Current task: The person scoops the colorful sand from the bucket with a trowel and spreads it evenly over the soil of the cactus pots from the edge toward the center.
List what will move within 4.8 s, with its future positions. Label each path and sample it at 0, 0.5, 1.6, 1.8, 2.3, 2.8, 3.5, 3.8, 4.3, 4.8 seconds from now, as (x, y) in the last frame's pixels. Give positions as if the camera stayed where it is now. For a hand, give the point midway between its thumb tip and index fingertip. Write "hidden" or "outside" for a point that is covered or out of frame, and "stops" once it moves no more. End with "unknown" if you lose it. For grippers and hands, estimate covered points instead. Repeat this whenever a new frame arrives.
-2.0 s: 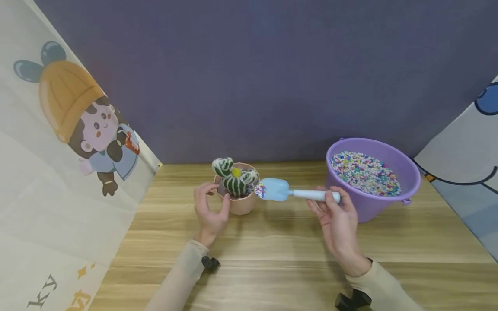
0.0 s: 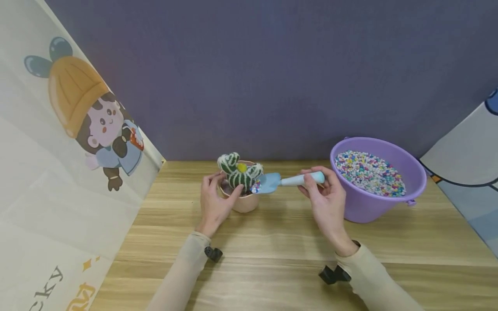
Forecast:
light blue trowel: (283, 181) (284, 180) (283, 180) (282, 180) (283, 179) (282, 181) (282, 177) (279, 178) (283, 178) (300, 174)
right hand: (311, 174) (311, 173) (308, 171) (307, 172) (305, 171) (304, 173) (301, 173) (295, 178) (302, 176) (333, 166)

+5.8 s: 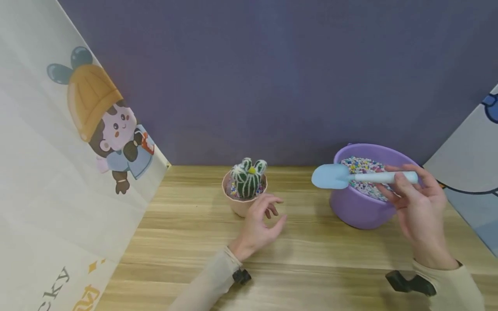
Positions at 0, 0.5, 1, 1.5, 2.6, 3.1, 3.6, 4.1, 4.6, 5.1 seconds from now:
light blue trowel: (356, 177) (384, 178) (397, 180) (403, 185) (426, 181) (387, 176) (387, 175) (397, 174) (396, 172) (389, 173)
left hand: (288, 212) (307, 210) (324, 206) (346, 191) (351, 180) (352, 180) (352, 180) (351, 180) (350, 180) (334, 182)
right hand: (407, 171) (438, 174) (457, 178) (459, 181) (471, 170) (430, 169) (437, 170) (451, 173) (453, 175) (444, 178)

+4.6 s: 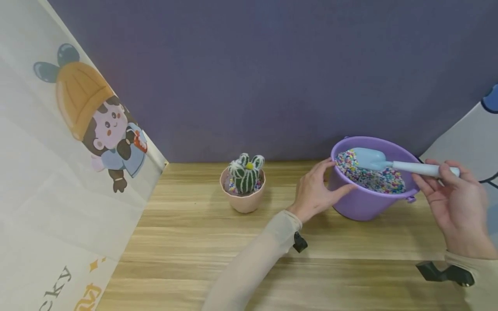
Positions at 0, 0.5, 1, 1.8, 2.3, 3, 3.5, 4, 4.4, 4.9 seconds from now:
light blue trowel: (395, 165) (388, 166) (376, 169) (356, 173) (341, 176) (316, 182) (303, 186) (292, 187) (290, 184) (287, 182)
left hand: (349, 173) (333, 176) (318, 176) (297, 181) (283, 183) (253, 191) (233, 187) (230, 184) (233, 185) (234, 186)

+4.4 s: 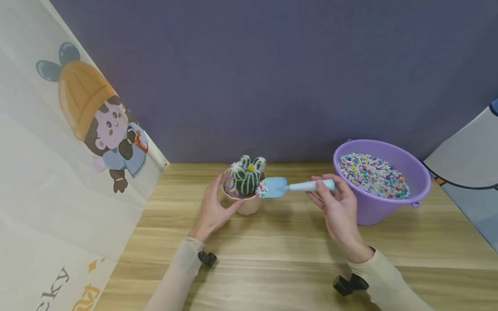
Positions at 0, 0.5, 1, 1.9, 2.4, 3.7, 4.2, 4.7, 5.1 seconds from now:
light blue trowel: (291, 187) (288, 185) (287, 186) (286, 185) (285, 184) (299, 184) (318, 181) (339, 176) (355, 171)
left hand: (233, 187) (235, 188) (237, 188) (240, 185) (240, 186) (236, 183) (253, 191) (280, 192) (297, 187)
right hand: (323, 179) (318, 176) (315, 177) (311, 178) (308, 176) (332, 172) (359, 168) (390, 167) (410, 163)

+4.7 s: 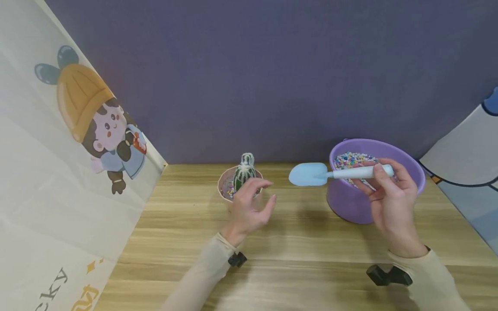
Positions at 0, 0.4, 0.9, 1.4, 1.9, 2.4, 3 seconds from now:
light blue trowel: (334, 175) (350, 169) (369, 162) (371, 158) (382, 156) (386, 165) (383, 169)
left hand: (276, 191) (293, 186) (304, 183) (321, 178) (335, 180) (343, 179) (349, 178)
right hand: (383, 164) (404, 161) (427, 156) (428, 153) (440, 150) (437, 150) (423, 153)

